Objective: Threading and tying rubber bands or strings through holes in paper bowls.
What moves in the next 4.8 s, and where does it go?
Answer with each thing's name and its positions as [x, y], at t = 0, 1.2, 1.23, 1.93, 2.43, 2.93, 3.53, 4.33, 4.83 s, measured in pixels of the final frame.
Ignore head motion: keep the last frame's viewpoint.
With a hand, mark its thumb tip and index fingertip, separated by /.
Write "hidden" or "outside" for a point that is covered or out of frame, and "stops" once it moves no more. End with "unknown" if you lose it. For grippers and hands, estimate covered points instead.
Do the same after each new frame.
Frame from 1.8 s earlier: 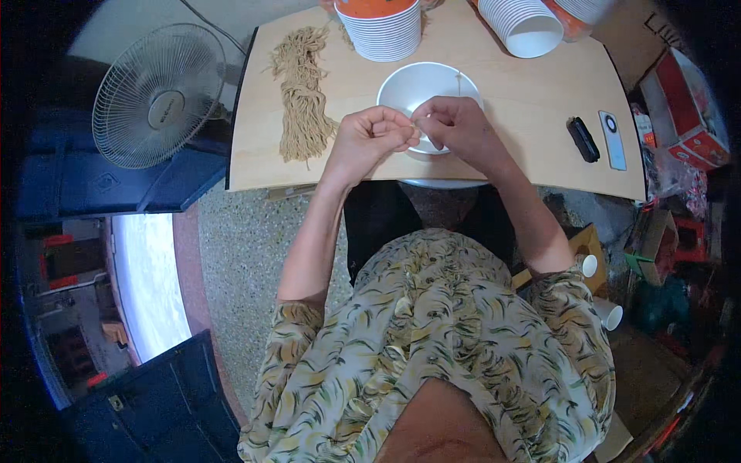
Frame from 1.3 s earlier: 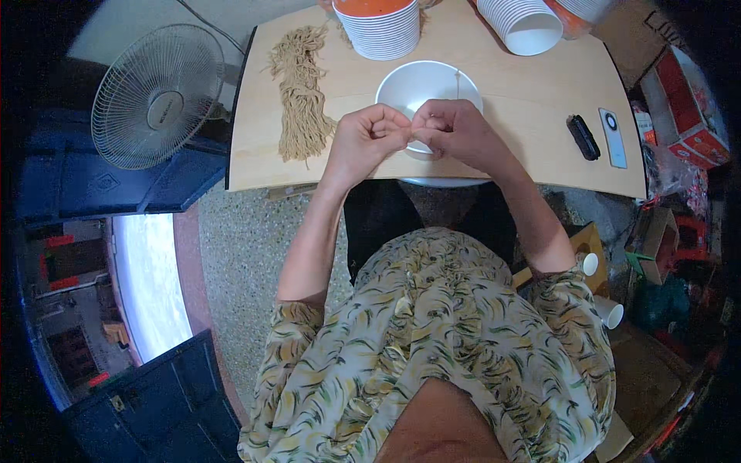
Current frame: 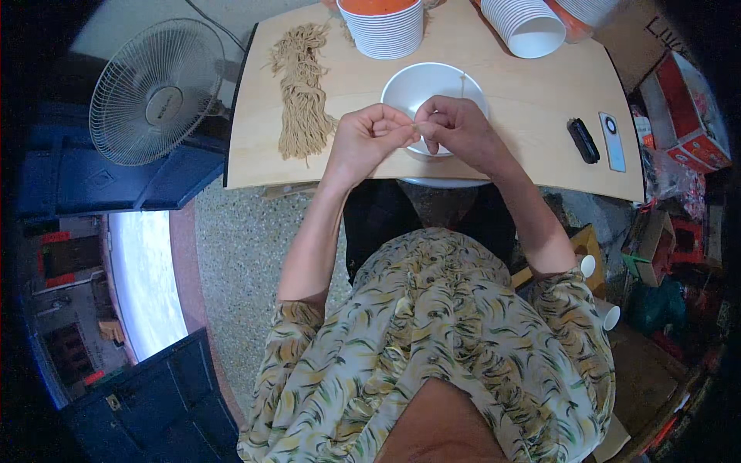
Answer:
orange paper bowl with white inside: [434, 104] [442, 111] [442, 111] [443, 111] [444, 111] [443, 111] [446, 111] [447, 113] [442, 117]
tan twine string: [417, 125] [425, 123] [423, 123] [421, 119] [423, 121] [420, 117] [422, 119] [423, 121] [435, 110]
left hand: [411, 130]/[410, 126] [410, 123]/[410, 118] [410, 123]/[410, 119] [414, 124]/[413, 119] [413, 124]/[412, 118] [414, 124]/[414, 118] [418, 126]/[416, 119] [416, 126]/[415, 117] [415, 131]/[419, 114]
right hand: [421, 126]/[421, 126] [431, 117]/[428, 116] [430, 117]/[427, 116] [421, 121]/[422, 119] [427, 112]/[425, 118] [422, 115]/[422, 118] [424, 112]/[427, 124] [425, 115]/[425, 122] [454, 87]/[446, 91]

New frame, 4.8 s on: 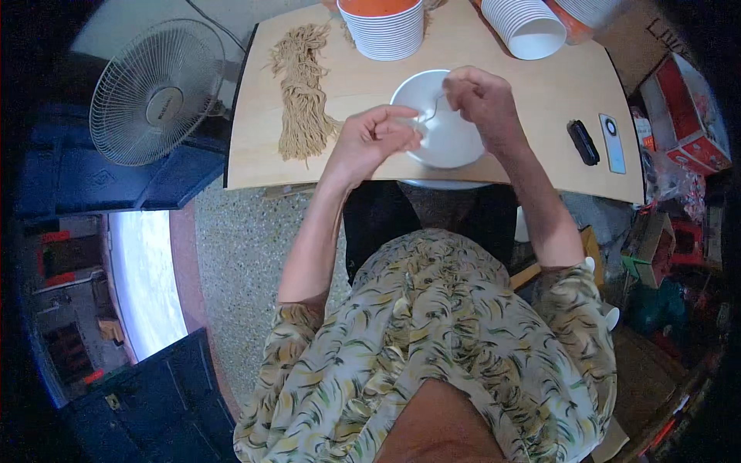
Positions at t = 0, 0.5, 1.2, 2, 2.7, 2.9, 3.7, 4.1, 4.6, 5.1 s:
orange paper bowl with white inside: [440, 118] [442, 118] [474, 153] outside outside outside outside stops
orange paper bowl with white inside: hidden hidden hidden hidden hidden hidden [547, 40] [550, 58] [444, 70] [440, 72]
tan twine string: [433, 111] [444, 119] [527, 74] hidden hidden hidden hidden hidden hidden hidden
left hand: [413, 133]/[417, 115] [424, 134]/[425, 131] [406, 99]/[406, 94] outside outside outside [529, 30]/[522, 23] [509, 32]/[502, 26] [342, 138]/[342, 135] [333, 121]/[333, 114]
right hand: [451, 88]/[444, 92] [470, 113]/[472, 114] [555, 24]/[543, 20] outside outside [497, 14]/[493, 15] [531, 28]/[525, 35] [556, 78]/[556, 84] [459, 114]/[448, 98] [414, 157]/[409, 148]

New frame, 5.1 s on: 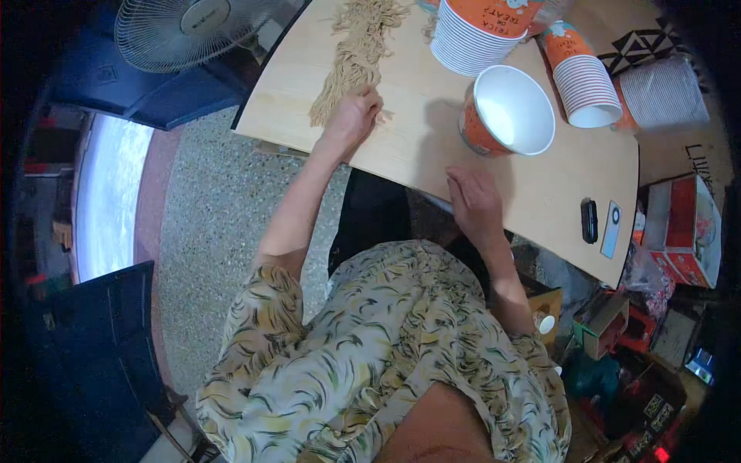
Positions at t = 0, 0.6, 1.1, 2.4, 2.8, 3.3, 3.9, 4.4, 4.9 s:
tan twine string: hidden [384, 103] [379, 106] [393, 107] [422, 122] [461, 158] [502, 201] [495, 197] [492, 197]
left hand: [379, 108]/[382, 101] [374, 101]/[376, 99] [368, 104]/[367, 102] [387, 98]/[386, 92] [382, 102]/[389, 84] [432, 123]/[439, 110] [497, 209]/[497, 198] [493, 189]/[491, 177] [488, 179]/[484, 197]
right hand: [453, 182]/[453, 171] [392, 106]/[396, 95] [392, 118]/[394, 113] [398, 109]/[398, 106] [478, 183]/[478, 182] [561, 244]/[549, 245] [518, 201]/[502, 186] [498, 204]/[498, 192] [501, 209]/[505, 202]

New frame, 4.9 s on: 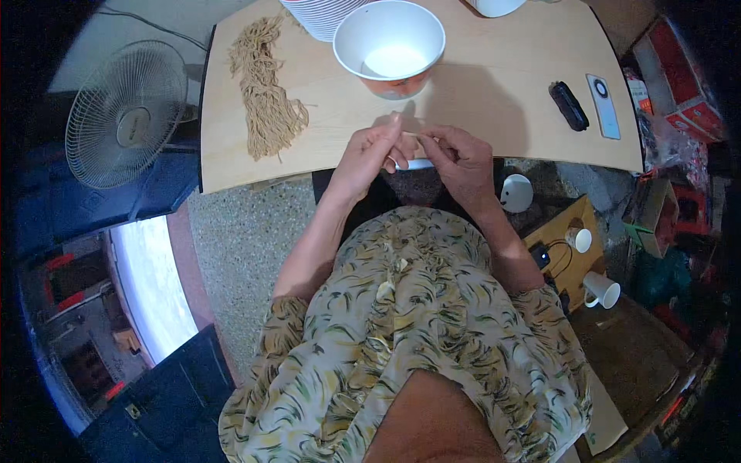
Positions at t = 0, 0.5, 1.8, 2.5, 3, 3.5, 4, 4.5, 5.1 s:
orange paper bowl with white inside: [389, 47] [389, 47] [391, 41] [385, 45] [393, 44] [356, 60] [357, 70] stops
tan twine string: [411, 135] [422, 152] [420, 86] [437, 81] [437, 73] [433, 67] [443, 56] [445, 54] [446, 63]
left hand: [395, 120]/[407, 138] [413, 138]/[410, 155] [407, 82]/[415, 66] [413, 83]/[415, 71] [423, 81]/[437, 54] [401, 92]/[404, 66] [443, 44]/[458, 68] [427, 54]/[431, 69] [426, 56]/[433, 71]
right hand: [426, 141]/[428, 132] [432, 150]/[435, 143] [419, 93]/[428, 89] [435, 89]/[443, 76] [436, 77]/[435, 75] [473, 50]/[467, 51] [455, 53]/[447, 46] [467, 42]/[455, 44] [465, 57]/[459, 60]

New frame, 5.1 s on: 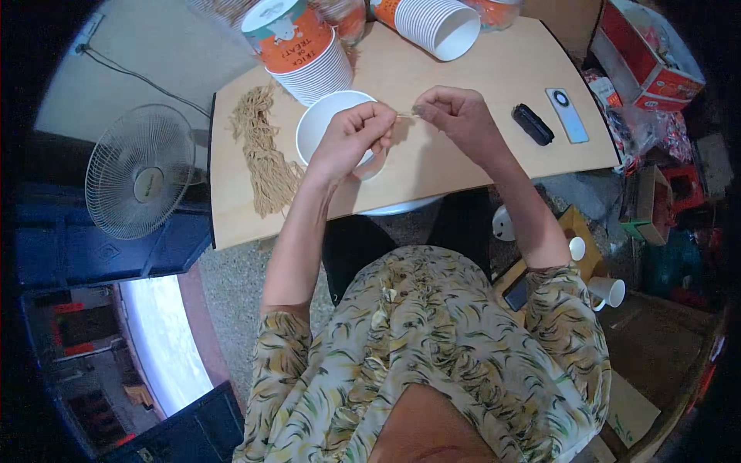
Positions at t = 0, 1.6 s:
left hand: [389, 112]/[397, 123] [390, 137]/[393, 126]
right hand: [420, 106]/[417, 110] [408, 119]/[410, 132]

